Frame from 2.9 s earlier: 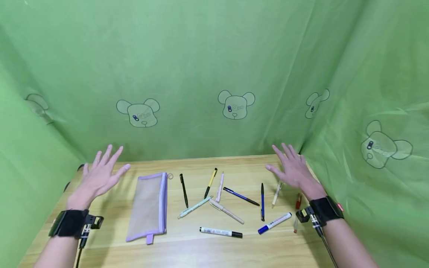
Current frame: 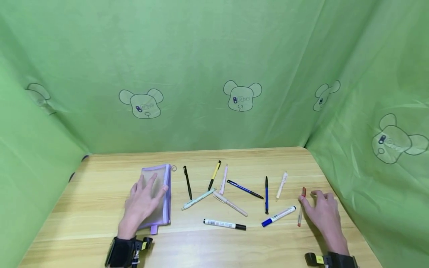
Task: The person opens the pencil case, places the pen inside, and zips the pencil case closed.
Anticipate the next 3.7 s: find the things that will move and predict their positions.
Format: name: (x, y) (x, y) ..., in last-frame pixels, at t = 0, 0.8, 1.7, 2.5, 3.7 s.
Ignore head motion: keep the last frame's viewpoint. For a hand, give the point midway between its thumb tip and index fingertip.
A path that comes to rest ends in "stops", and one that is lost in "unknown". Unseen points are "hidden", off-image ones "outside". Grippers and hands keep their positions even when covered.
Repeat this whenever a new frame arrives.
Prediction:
red-capped pen: (302, 206) (307, 206) (309, 203) (289, 194) (207, 194)
right hand: (307, 194) (307, 197) (310, 202) (287, 182) (206, 184)

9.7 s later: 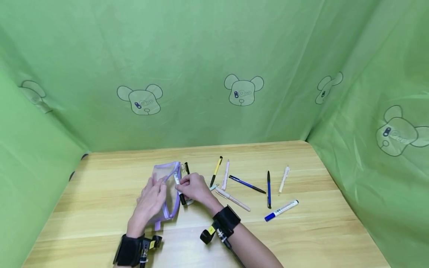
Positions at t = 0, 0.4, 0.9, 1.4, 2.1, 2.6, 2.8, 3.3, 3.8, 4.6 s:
right hand: (179, 186) (174, 186) (176, 183) (195, 181) (262, 179) (280, 194) (281, 200) (280, 208) (281, 212) (275, 208)

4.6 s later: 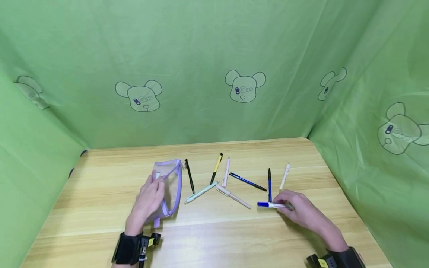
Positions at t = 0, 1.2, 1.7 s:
white marker with blue cap: (276, 205) (239, 193) (222, 187)
right hand: (276, 206) (239, 192) (222, 186)

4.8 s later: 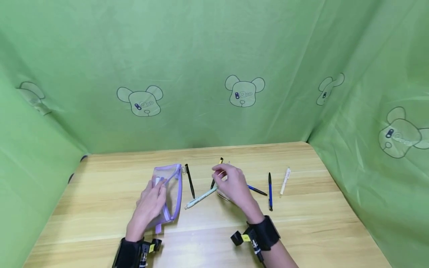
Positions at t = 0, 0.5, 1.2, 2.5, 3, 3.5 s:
white pen: (285, 182) (285, 182) (285, 182) (266, 173) (232, 181) (199, 194)
right hand: (215, 172) (255, 160) (289, 172) (265, 171) (231, 177) (197, 186)

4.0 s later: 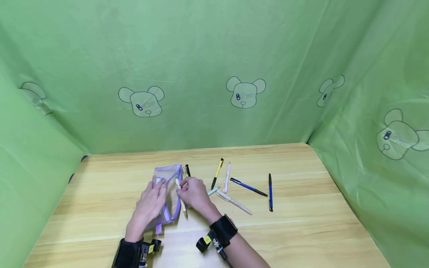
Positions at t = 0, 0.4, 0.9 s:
white pen: (182, 197) (171, 195) hidden

